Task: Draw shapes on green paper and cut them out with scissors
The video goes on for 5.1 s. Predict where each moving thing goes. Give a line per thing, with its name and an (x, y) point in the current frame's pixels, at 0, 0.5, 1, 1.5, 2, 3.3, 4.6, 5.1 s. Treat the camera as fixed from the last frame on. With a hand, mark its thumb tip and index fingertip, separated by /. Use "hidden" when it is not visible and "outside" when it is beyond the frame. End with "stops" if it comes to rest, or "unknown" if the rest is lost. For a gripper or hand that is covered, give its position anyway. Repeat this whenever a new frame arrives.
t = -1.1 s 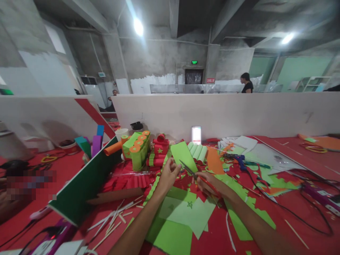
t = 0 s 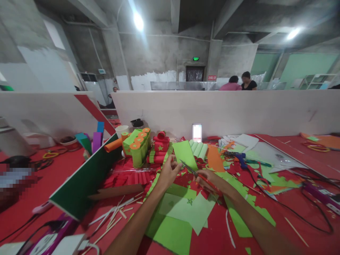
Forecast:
bright green paper piece: (184, 154) (184, 155) (184, 154) (184, 154) (183, 154) (181, 155) (177, 159) (177, 159)
left hand: (184, 164)/(178, 161) (183, 164)/(178, 160) (183, 163)/(177, 160) (183, 163)/(177, 161) (184, 164)/(178, 162) (185, 164)/(180, 174) (183, 167)/(182, 179) (182, 168)/(181, 180)

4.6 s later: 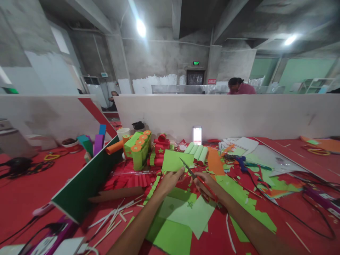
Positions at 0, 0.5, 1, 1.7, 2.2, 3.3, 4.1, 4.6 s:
bright green paper piece: (177, 161) (177, 161) (178, 162) (183, 156) (184, 157) (191, 159) (193, 161) (193, 162)
left hand: (183, 170)/(182, 182) (183, 170)/(181, 183) (183, 170)/(182, 183) (183, 166)/(180, 172) (184, 167)/(183, 171) (185, 166)/(182, 169) (183, 166)/(179, 165) (183, 166)/(178, 164)

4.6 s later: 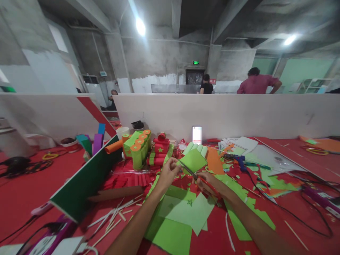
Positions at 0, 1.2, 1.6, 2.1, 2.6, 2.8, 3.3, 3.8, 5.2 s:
bright green paper piece: (193, 161) (193, 161) (192, 161) (192, 161) (192, 161) (190, 160) (186, 161) (185, 161) (191, 164)
left hand: (183, 166)/(178, 164) (183, 166)/(177, 164) (183, 166)/(178, 164) (183, 166)/(178, 164) (183, 164)/(179, 165) (183, 164)/(179, 167) (185, 166)/(182, 170) (184, 166)/(181, 171) (184, 167)/(181, 174)

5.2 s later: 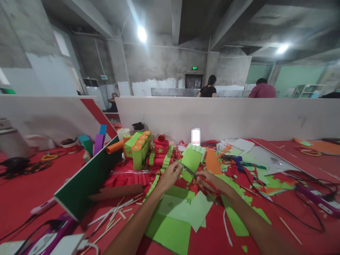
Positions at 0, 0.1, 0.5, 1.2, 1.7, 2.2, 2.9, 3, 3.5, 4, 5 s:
red-handled scissors: (195, 176) (196, 176) (197, 178) (198, 178) (197, 176) (197, 177) (196, 177) (195, 176) (195, 176) (200, 166) (198, 167)
bright green paper piece: (190, 163) (191, 164) (193, 164) (195, 167) (195, 166) (195, 165) (194, 166) (194, 166) (193, 167) (190, 182) (190, 182)
left hand: (183, 166)/(180, 172) (184, 167)/(180, 173) (185, 169)/(181, 174) (185, 169)/(181, 174) (187, 169)/(184, 170) (185, 169)/(182, 172) (186, 168)/(181, 172) (186, 168)/(181, 172) (188, 170)/(182, 173) (193, 179)/(188, 182) (192, 177)/(190, 178)
right hand: (194, 178)/(196, 185) (195, 177)/(197, 186) (197, 179)/(196, 186) (198, 180)/(199, 188) (196, 180)/(198, 186) (196, 178)/(199, 186) (194, 180)/(198, 185) (193, 181)/(198, 185) (192, 182)/(196, 183) (194, 176)/(196, 171) (193, 180)/(193, 171)

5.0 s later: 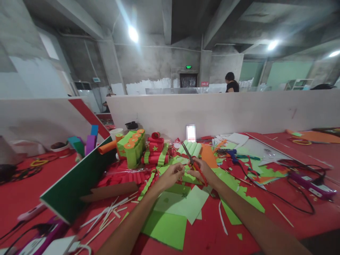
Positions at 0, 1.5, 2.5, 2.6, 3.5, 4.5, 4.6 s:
red-handled scissors: (192, 161) hidden (190, 169) stops
small green paper cutout: (184, 168) (178, 160) stops
left hand: (187, 172)/(184, 173) (179, 160)/(176, 164) stops

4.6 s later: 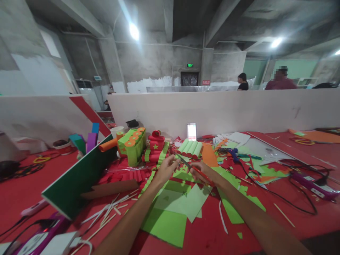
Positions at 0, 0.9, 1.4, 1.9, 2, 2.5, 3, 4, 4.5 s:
red-handled scissors: (190, 166) (189, 167) (188, 167) (188, 167) (188, 167) (193, 160) (192, 159) (194, 159) (189, 166)
small green paper cutout: (180, 160) (179, 161) (179, 162) (180, 162) (179, 162) (186, 172) (185, 168) (185, 167) (178, 159)
left hand: (181, 160)/(177, 164) (180, 160)/(180, 165) (180, 160)/(180, 165) (180, 160)/(181, 165) (180, 160)/(181, 166) (188, 175)/(188, 182) (186, 170)/(184, 174) (187, 171)/(185, 175) (179, 159)/(176, 163)
right hand: (188, 173)/(188, 174) (190, 170)/(186, 174) (187, 169)/(185, 174) (186, 169)/(186, 175) (185, 169)/(186, 174) (187, 171)/(189, 164) (187, 174)/(188, 166) (188, 169)/(189, 162) (186, 174)/(184, 169)

